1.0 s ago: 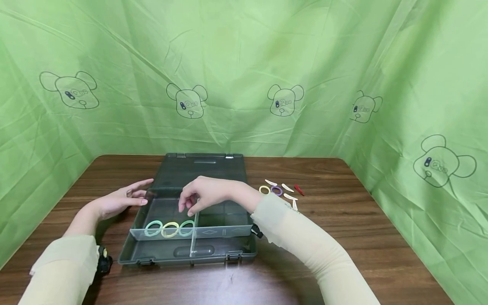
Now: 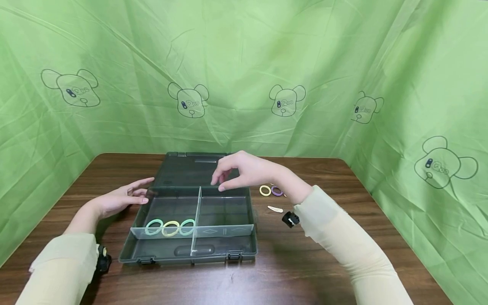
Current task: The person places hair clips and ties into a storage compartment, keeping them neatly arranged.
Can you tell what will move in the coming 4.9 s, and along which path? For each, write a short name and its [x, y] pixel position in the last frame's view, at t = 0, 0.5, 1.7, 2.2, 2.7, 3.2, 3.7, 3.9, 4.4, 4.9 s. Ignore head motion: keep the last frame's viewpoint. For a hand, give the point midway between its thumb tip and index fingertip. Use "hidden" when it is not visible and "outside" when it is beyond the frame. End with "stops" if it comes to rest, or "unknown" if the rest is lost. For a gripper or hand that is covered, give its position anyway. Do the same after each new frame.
right hand: [214, 190] [241, 176] [266, 175] [265, 181] [264, 185] [263, 188] [262, 189] [262, 189] [261, 188] [259, 185]

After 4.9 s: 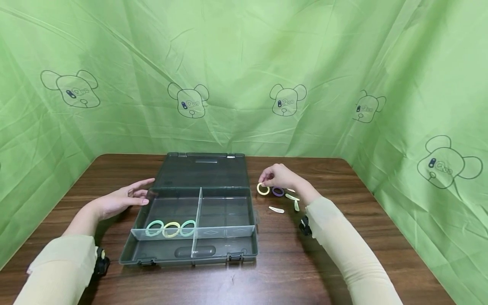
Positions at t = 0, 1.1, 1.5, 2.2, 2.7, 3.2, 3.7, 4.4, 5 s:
yellow hair tie: [263, 188] [245, 173] [232, 171] [202, 171] [182, 176] [172, 189] [163, 202] [163, 212] [163, 213]
right hand: [260, 185] [242, 169] [229, 167] [197, 166] [178, 171] [167, 184] [156, 198] [156, 209] [157, 209]

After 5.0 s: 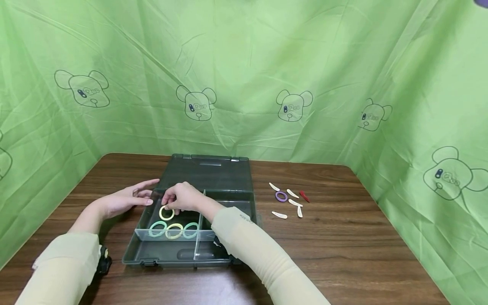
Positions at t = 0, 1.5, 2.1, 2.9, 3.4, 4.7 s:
right hand: [161, 209] [169, 201] [189, 195] [237, 186] [272, 183] [284, 190]

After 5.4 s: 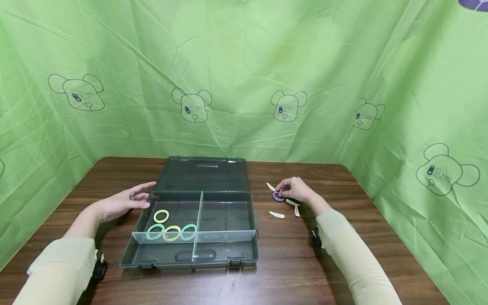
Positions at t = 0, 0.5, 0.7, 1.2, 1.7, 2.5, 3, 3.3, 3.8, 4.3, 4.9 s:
purple hair tie: [278, 197] [279, 196] [279, 196] [278, 194] [275, 190] [268, 179] [258, 173] [251, 170] [229, 169] [209, 171] [188, 181]
right hand: [278, 194] [278, 193] [277, 194] [275, 193] [272, 188] [264, 177] [254, 171] [246, 167] [225, 165] [204, 166] [182, 177]

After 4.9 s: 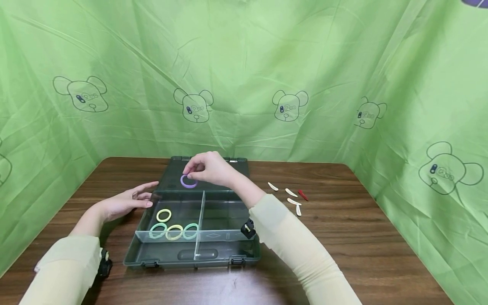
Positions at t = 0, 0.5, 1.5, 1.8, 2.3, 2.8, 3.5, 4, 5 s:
purple hair tie: [189, 180] [182, 194] [177, 214] stops
right hand: [184, 177] [177, 189] [171, 211] [172, 215] [173, 215] [170, 215] [176, 209] [191, 200] [234, 192]

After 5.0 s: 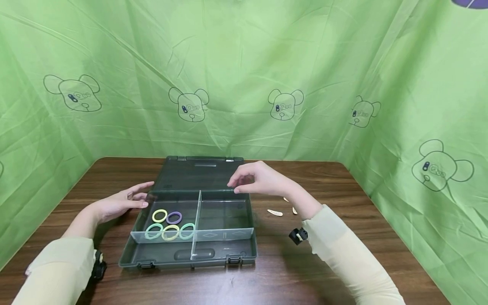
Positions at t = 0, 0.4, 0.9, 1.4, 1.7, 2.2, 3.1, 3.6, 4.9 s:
white hair clip: [275, 213] [275, 213] [275, 213] [275, 213] [275, 213] [275, 212] [273, 213] [272, 213] [254, 203]
right hand: [230, 191] [249, 190] [264, 196] [273, 203] [273, 207] [272, 212] [270, 215] [269, 214] [250, 205]

